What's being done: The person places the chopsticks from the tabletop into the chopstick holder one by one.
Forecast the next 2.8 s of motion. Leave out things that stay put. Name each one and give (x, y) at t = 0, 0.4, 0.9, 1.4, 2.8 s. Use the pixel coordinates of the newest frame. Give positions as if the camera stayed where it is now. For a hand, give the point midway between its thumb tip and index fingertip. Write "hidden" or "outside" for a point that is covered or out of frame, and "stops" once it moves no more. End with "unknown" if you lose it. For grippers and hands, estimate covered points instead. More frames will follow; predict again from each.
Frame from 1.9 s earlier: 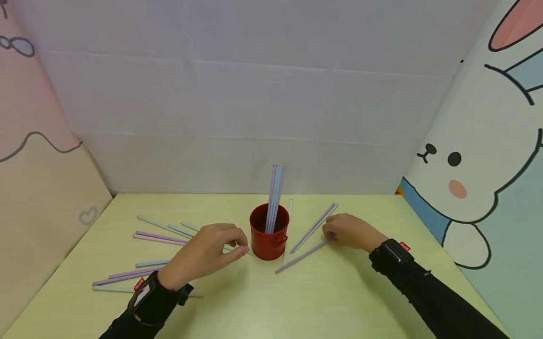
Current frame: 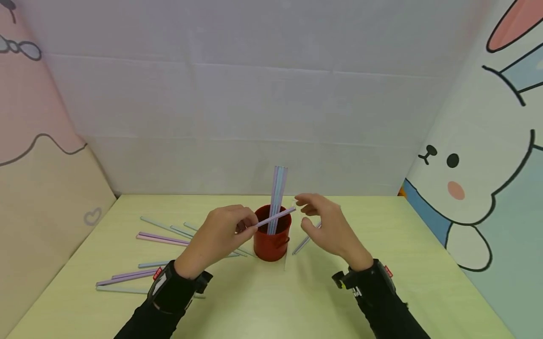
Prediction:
purple chopstick: (253, 227) (250, 206) (247, 200) (258, 177) (268, 203)
left hand: (256, 229) (253, 203) (248, 195) (259, 170) (268, 203)
right hand: (298, 208) (281, 217) (270, 227) stops

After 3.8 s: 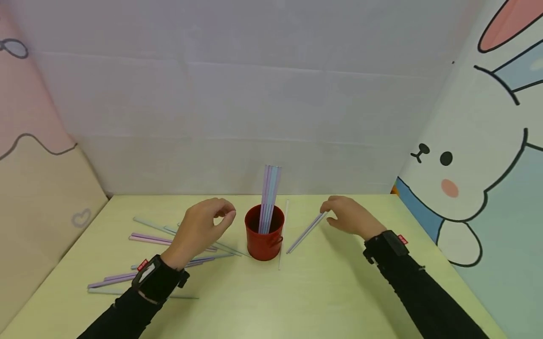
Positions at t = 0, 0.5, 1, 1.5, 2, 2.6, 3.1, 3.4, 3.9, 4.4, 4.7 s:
pale green chopstick: (312, 227) (312, 226) (317, 242) (296, 251) (274, 249) (259, 249) (246, 224) (242, 203) (242, 186) (251, 178) (259, 165)
left hand: (233, 214) (236, 236) (235, 238) (242, 234) (267, 250) (265, 252) (246, 229) (241, 207) (241, 191) (252, 180) (259, 168)
right hand: (323, 219) (323, 219) (333, 230) (324, 243) (298, 250) (285, 249) (302, 199) (289, 208) (267, 226) stops

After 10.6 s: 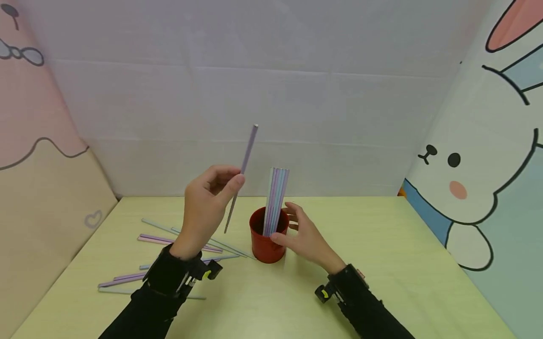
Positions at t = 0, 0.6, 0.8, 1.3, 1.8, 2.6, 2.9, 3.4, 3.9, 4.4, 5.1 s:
purple chopstick: (241, 178) (255, 173) (261, 184) (264, 196) (265, 202) (265, 203) hidden hidden hidden hidden hidden
white chopstick: (290, 238) (290, 238) (290, 238) (290, 238) (290, 238) (290, 238) (290, 238) (294, 231) (309, 216) (297, 197) (264, 221)
left hand: (242, 177) (254, 168) (260, 174) (263, 191) (265, 200) (245, 199) (239, 210) (239, 213) (239, 212) (250, 200) (264, 203)
right hand: (277, 218) (270, 227) stops

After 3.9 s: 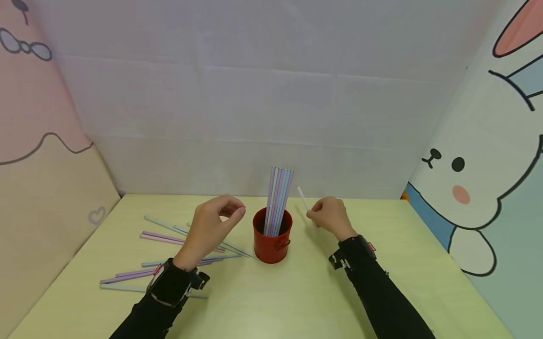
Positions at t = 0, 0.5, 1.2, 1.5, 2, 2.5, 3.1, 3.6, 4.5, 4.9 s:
white chopstick: (311, 217) (300, 196) (268, 220) (265, 219) (257, 213) (257, 213) (256, 177) (262, 190) (265, 202) (267, 202)
left hand: (243, 210) (253, 199) (267, 202) (268, 204) (258, 197) (257, 196) (256, 155) (263, 168) (267, 189) (261, 189)
right hand: (309, 215) (298, 197) (267, 219) (269, 216) (282, 212) (271, 227) stops

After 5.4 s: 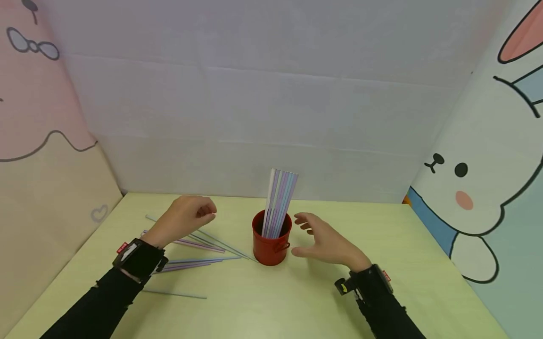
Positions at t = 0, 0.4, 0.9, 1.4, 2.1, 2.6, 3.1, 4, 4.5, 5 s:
pale green chopstick: (221, 243) (221, 243) (222, 242) (225, 247) (252, 244) (296, 249) (296, 211) (295, 191) (293, 199) (289, 204)
left hand: (215, 217) (202, 231) (206, 235) (193, 237) (244, 245) (257, 250) (251, 204) (270, 226) stops
right hand: (292, 233) (303, 240) (304, 240) (306, 233) (259, 247) (264, 249) (292, 215) (295, 186) (291, 198) (288, 204)

